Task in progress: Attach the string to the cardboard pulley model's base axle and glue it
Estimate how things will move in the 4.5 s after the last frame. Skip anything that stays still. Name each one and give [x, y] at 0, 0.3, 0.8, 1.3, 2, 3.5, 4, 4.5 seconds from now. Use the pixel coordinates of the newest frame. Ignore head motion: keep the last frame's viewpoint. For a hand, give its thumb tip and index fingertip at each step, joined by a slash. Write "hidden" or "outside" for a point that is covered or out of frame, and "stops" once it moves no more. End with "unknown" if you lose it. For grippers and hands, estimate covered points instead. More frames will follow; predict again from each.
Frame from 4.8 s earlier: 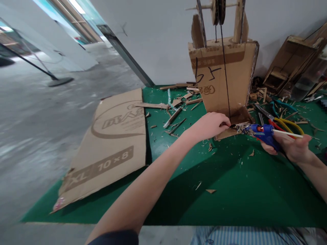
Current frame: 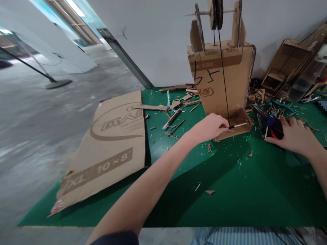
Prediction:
right hand: [266, 138]/[279, 117] [264, 133]/[272, 114] [242, 137]/[243, 133] [237, 134]/[234, 132] [240, 138]/[238, 138] [244, 132]/[244, 132] [241, 138]/[240, 140] [241, 139]/[249, 146]

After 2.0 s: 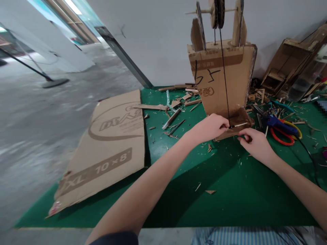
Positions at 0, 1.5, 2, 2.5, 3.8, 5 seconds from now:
right hand: [240, 137]/[238, 138] [244, 132]/[244, 132] [241, 138]/[240, 139] [241, 139]/[249, 146] [235, 139]/[236, 132] [242, 132]/[238, 128]

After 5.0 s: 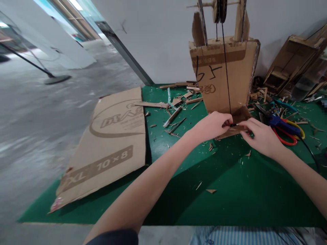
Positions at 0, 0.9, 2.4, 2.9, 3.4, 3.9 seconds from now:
left hand: [227, 127]/[230, 128] [226, 127]/[230, 131] [226, 128]/[228, 132] [226, 129]/[228, 132] [225, 129]/[226, 132] [225, 130]/[225, 133]
right hand: [243, 132]/[239, 127] [238, 126]/[235, 126] [236, 128]/[236, 126] stops

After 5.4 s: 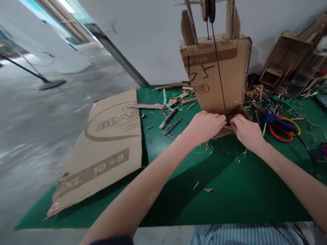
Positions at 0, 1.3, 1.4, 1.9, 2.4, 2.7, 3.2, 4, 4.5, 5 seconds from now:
blue hot glue gun: [273, 120] [273, 120] [273, 120] [273, 121] [280, 108] [276, 115] [258, 137] [248, 145] [247, 146] [246, 146]
left hand: [223, 122]/[218, 125] [219, 127]/[215, 131] [219, 127]/[215, 131] [221, 125]/[217, 132] [226, 127]/[222, 131] [225, 127]/[223, 131] [219, 126]/[214, 131] [218, 125]/[214, 131] [217, 119]/[215, 124] [261, 175]/[259, 174]
right hand: [233, 124]/[232, 125] [232, 124]/[233, 126] [232, 124]/[232, 126] [282, 127]/[281, 124] [282, 115]/[287, 104] [274, 122]/[276, 107] [256, 141]/[254, 132] [252, 146]/[253, 142] [249, 151]/[245, 137] [249, 149]/[245, 137]

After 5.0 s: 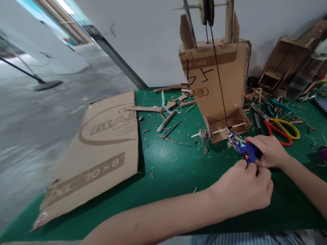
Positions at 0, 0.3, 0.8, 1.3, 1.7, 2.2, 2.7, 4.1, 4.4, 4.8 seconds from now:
blue hot glue gun: [246, 150] [247, 149] [244, 149] [244, 153] [244, 151] [244, 152] [244, 151] [253, 146] stops
left hand: [262, 180]/[260, 179] [258, 178]/[260, 175] [255, 179]/[257, 173] [257, 186]/[258, 179] [256, 184]/[257, 177] [255, 185]/[255, 177] [256, 185]/[255, 176] [268, 176]/[265, 169] stops
right hand: [249, 153]/[245, 140] [249, 153]/[246, 139] [246, 152]/[245, 140] [247, 157]/[245, 143] [248, 156]/[245, 142] [247, 156]/[246, 142] [248, 155]/[246, 142] [256, 149]/[253, 140] stops

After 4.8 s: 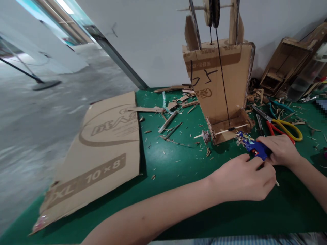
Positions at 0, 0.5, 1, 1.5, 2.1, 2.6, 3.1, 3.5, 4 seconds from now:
blue hot glue gun: [256, 148] [256, 150] [253, 157] [274, 122] [268, 126] [273, 126] stops
left hand: [272, 180]/[268, 171] [276, 183]/[273, 174] [284, 207]/[276, 200] unknown
right hand: [259, 152]/[255, 142] [258, 152]/[255, 143] [253, 159]/[250, 145] [276, 126]/[279, 113] [274, 125]/[273, 114] [236, 130]/[235, 127] [237, 130]/[233, 131] [235, 128]/[235, 131] [232, 134]/[233, 130]

